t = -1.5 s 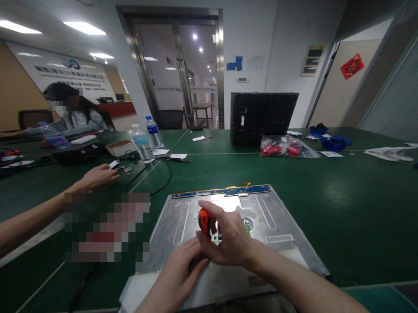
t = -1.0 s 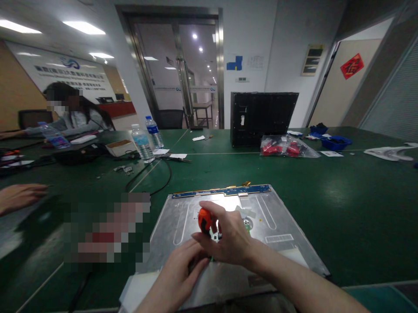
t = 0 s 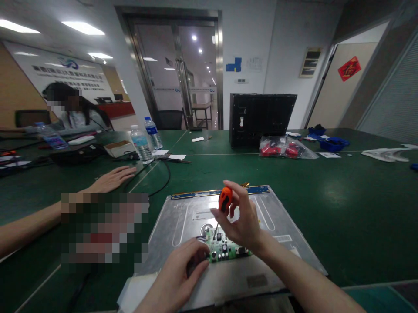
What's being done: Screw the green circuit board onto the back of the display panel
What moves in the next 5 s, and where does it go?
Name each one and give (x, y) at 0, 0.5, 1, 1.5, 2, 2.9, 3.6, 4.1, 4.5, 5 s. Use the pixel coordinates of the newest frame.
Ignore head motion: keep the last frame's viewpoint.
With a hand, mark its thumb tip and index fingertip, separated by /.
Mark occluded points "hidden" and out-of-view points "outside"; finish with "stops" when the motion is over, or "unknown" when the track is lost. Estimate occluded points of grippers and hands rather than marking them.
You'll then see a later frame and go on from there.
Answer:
orange and black screwdriver: (223, 206) (264, 189) (259, 192) (258, 195) (259, 194) (262, 190) (252, 192) stops
left hand: (206, 261)/(209, 261) (197, 241)/(199, 239) (219, 212)/(216, 212) (218, 213)/(217, 217) (237, 220)/(239, 223) (245, 225)/(245, 226) stops
right hand: (215, 210)/(223, 184) (257, 187)/(262, 171) (252, 185)/(255, 178) (251, 188)/(254, 180) (252, 188)/(256, 180) (256, 187)/(263, 173) (246, 194)/(252, 175) (249, 201)/(251, 175) stops

